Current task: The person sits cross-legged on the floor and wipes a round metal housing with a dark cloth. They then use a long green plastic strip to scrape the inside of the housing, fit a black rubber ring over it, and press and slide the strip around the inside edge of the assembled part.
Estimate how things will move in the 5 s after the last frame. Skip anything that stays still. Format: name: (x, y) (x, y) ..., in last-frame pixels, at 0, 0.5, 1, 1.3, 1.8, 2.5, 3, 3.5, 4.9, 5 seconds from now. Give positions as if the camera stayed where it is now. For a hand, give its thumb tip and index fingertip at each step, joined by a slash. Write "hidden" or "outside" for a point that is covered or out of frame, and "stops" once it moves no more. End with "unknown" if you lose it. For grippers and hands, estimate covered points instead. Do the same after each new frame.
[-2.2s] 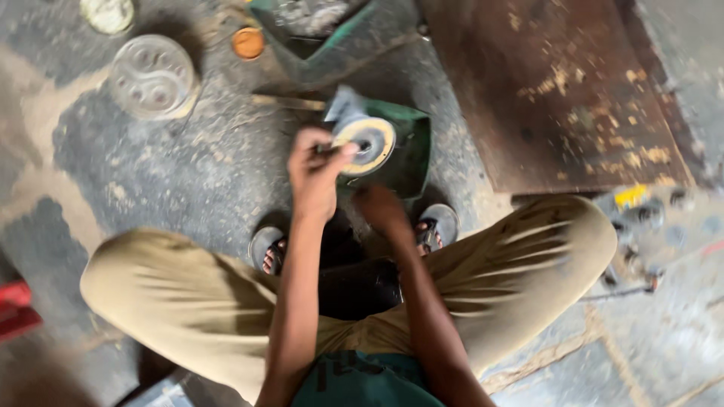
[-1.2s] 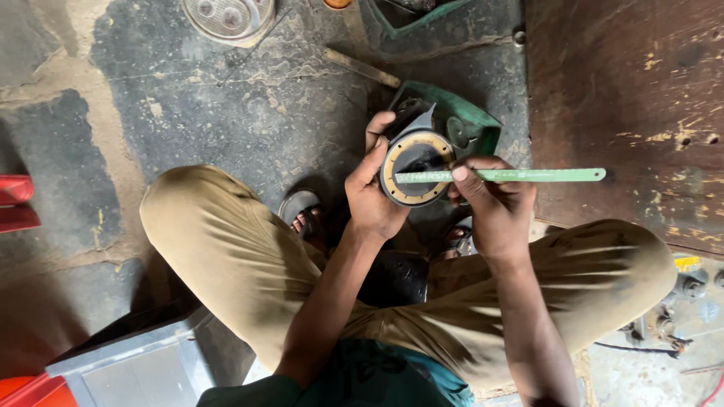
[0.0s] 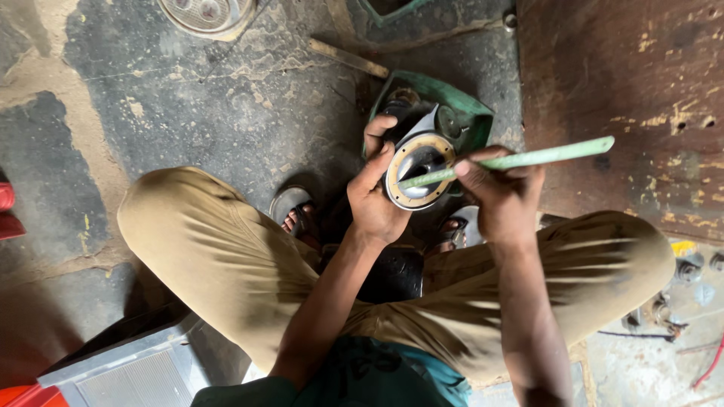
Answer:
round metal housing with tan ring: (421, 171) (419, 176) (418, 180) (417, 183) (413, 180) (412, 181) (419, 189) (409, 177) (386, 156) (388, 155)
long green blade strip: (506, 163) (507, 160) (512, 163) (511, 165) (506, 170) (499, 166) (500, 158) (487, 162) (445, 170) (445, 167)
left hand: (385, 150)/(395, 121) (385, 151)/(397, 124) (386, 153)/(400, 131) (386, 155)/(402, 132) (381, 150)/(396, 129) (383, 155)/(398, 134) (395, 158)/(411, 139) (377, 146)/(394, 129) (332, 140)/(351, 121) (336, 141)/(352, 125)
right hand: (464, 166)/(470, 167) (456, 168)/(466, 162) (454, 173)/(459, 168) (451, 181)/(456, 173) (449, 179)/(456, 170) (443, 179)/(447, 171) (445, 170)/(450, 164) (446, 160)/(445, 161) (431, 159)/(425, 159) (434, 156)/(427, 158)

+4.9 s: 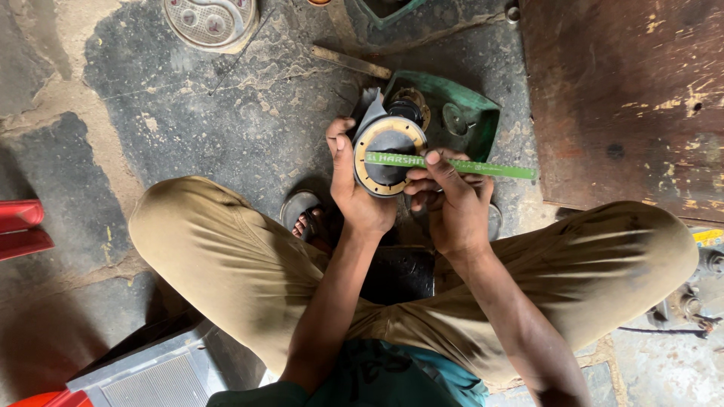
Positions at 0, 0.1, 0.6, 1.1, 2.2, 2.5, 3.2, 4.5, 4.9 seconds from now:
round metal housing with tan ring: (389, 155) (392, 154) (393, 152) (400, 145) (382, 156) (383, 162) (381, 166) (364, 157) (362, 156)
long green blade strip: (450, 166) (450, 163) (450, 162) (455, 157) (426, 174) (388, 169) (388, 155) (359, 160) (356, 163)
left hand: (335, 142)/(353, 123) (339, 143)/(354, 126) (342, 144)/(349, 123) (368, 158)/(328, 100) (333, 132)/(360, 104) (352, 125)/(379, 100) (355, 131)/(381, 101) (319, 140)/(331, 91) (318, 143)/(323, 94)
right hand: (435, 156)/(429, 157) (438, 153)/(431, 155) (440, 152)/(432, 154) (452, 144)/(441, 143) (438, 199)/(408, 167) (431, 200)/(398, 175) (421, 187)/(391, 156) (392, 191)/(366, 162) (382, 191)/(362, 162)

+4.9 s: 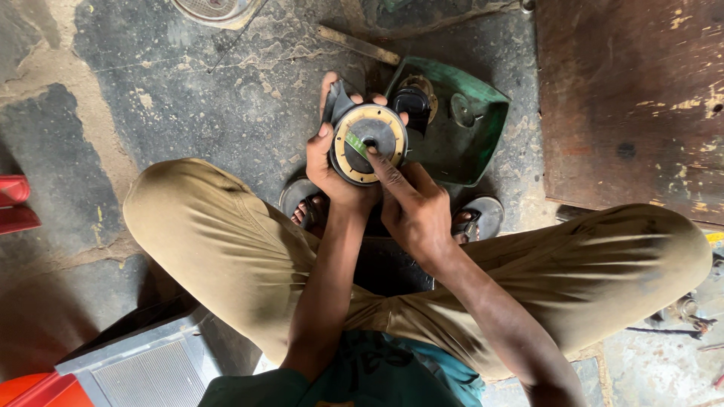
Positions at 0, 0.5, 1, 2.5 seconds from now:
left hand: (324, 128)/(331, 77) (322, 132)/(324, 80) (316, 132)/(316, 82) (328, 135)/(332, 75)
right hand: (388, 181)/(370, 150) (381, 179)/(368, 149) (378, 182)/(362, 152) (409, 187)/(381, 148)

